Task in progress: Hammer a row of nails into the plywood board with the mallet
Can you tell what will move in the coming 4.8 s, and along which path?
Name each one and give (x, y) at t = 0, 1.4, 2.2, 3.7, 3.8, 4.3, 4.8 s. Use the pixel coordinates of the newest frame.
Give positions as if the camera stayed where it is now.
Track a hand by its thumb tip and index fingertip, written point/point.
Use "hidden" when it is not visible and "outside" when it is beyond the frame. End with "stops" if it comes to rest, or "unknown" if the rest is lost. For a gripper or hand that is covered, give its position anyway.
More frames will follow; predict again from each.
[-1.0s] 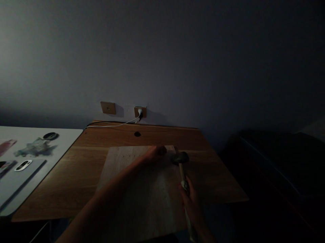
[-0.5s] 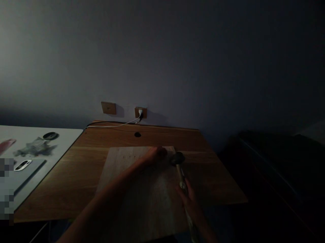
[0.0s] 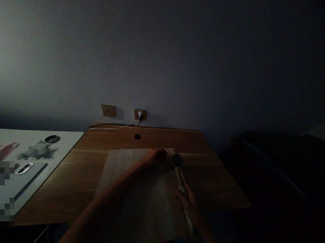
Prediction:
left hand: (162, 159)/(166, 156) (161, 159)/(166, 154) (161, 158)/(166, 154) (151, 174)/(151, 173) (151, 173)/(153, 174) (155, 157)/(158, 156) (155, 158)/(158, 158)
right hand: (177, 187)/(179, 182) (177, 185)/(177, 181) (176, 182)/(177, 177) (172, 181)/(172, 177) stops

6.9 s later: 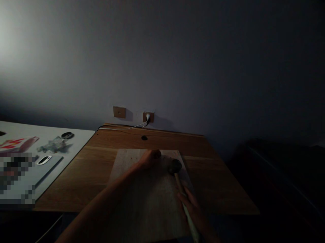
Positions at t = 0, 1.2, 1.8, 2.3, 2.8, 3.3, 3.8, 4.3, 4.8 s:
rubber mallet: (181, 188) (172, 179) (168, 175) (177, 185) stops
left hand: (156, 159)/(159, 157) (156, 160)/(159, 154) (156, 159)/(159, 152) (150, 170)/(153, 168) (151, 170)/(151, 170) (150, 165)/(152, 164) (146, 157)/(149, 158) (149, 158)/(152, 160) (152, 159)/(155, 158)
right hand: (180, 190)/(178, 185) (167, 178)/(168, 184) (163, 172)/(164, 174) (173, 187)/(172, 185) (174, 187)/(174, 186) (172, 186)/(171, 184) stops

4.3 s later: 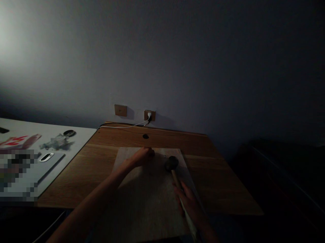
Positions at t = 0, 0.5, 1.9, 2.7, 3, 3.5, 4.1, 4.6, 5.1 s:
rubber mallet: (178, 186) (179, 186) (165, 173) (176, 181) (178, 183) (178, 184) (178, 184) (178, 184) (160, 174)
left hand: (150, 156)/(153, 159) (153, 157)/(157, 156) (153, 158)/(155, 152) (151, 160)/(155, 156) (159, 176)/(162, 177) (147, 156)/(151, 156) (144, 156)/(150, 156) (144, 156)/(149, 152) (145, 157)/(148, 154)
right hand: (173, 186)/(173, 182) (174, 185)/(172, 183) (158, 169)/(159, 170) (171, 181)/(171, 182) (173, 182)/(174, 179) (173, 183)/(173, 182) (173, 183)/(173, 183) (173, 182)/(173, 184) (155, 170)/(156, 173)

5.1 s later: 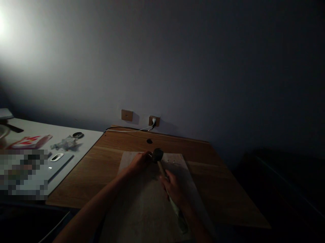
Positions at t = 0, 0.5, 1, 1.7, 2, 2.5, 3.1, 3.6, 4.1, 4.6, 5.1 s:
rubber mallet: (165, 178) (164, 178) (179, 191) (179, 192) (179, 192) (179, 192) (179, 193) (178, 192) (171, 183) (158, 177) (159, 177)
left hand: (150, 161)/(152, 158) (149, 161)/(153, 156) (151, 171)/(154, 169) (142, 161)/(144, 163) (145, 161)/(147, 163) (143, 161)/(146, 162) (145, 160)/(148, 162) (144, 161)/(148, 160) (144, 161)/(147, 161) (143, 161)/(147, 156) (143, 161)/(147, 154)
right hand: (160, 174)/(160, 177) (158, 175)/(160, 178) (174, 191)/(174, 186) (175, 192)/(175, 186) (174, 191)/(174, 187) (174, 191)/(174, 186) (174, 191)/(174, 187) (174, 191)/(173, 187) (165, 180)/(164, 181) (152, 173)/(152, 175) (154, 175)/(154, 176)

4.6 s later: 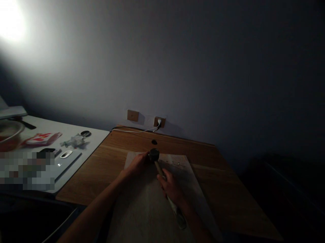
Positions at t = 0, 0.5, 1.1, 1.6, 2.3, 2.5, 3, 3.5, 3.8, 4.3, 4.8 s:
rubber mallet: (164, 178) (165, 179) (179, 190) (179, 191) (179, 191) (179, 190) (168, 182) (159, 178) (160, 180) (182, 192) (183, 194)
left hand: (148, 161)/(152, 156) (147, 162)/(152, 155) (158, 178)/(158, 182) (149, 166)/(150, 167) (144, 160)/(144, 163) (144, 161)/(147, 162) (144, 161)/(148, 160) (142, 161)/(147, 154) (142, 162)/(147, 154) (156, 178)/(157, 177) (149, 171)/(150, 173)
right hand: (157, 174)/(157, 176) (159, 176)/(159, 177) (173, 188)/(175, 184) (174, 188)/(176, 184) (174, 188)/(173, 185) (175, 188)/(174, 184) (163, 179)/(161, 178) (153, 174)/(153, 175) (154, 177)/(154, 179) (176, 189)/(176, 186) (179, 193)/(177, 188)

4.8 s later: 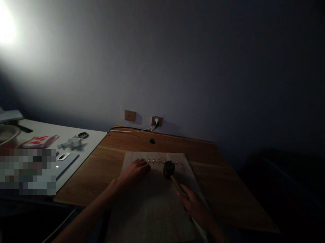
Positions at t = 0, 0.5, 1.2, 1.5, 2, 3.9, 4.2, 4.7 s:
rubber mallet: (181, 192) (181, 192) (178, 190) (165, 180) (153, 176) hidden (171, 193) (172, 191)
left hand: (147, 170)/(148, 172) (137, 160)/(138, 163) (137, 161)/(141, 158) (137, 161)/(139, 159) (136, 162)/(140, 151) (138, 161)/(140, 156) (130, 167)/(132, 167) (120, 187)/(123, 180)
right hand: (177, 191)/(176, 186) (177, 191)/(177, 187) (173, 189)/(174, 184) (159, 177)/(157, 178) (145, 172)/(146, 174) unknown

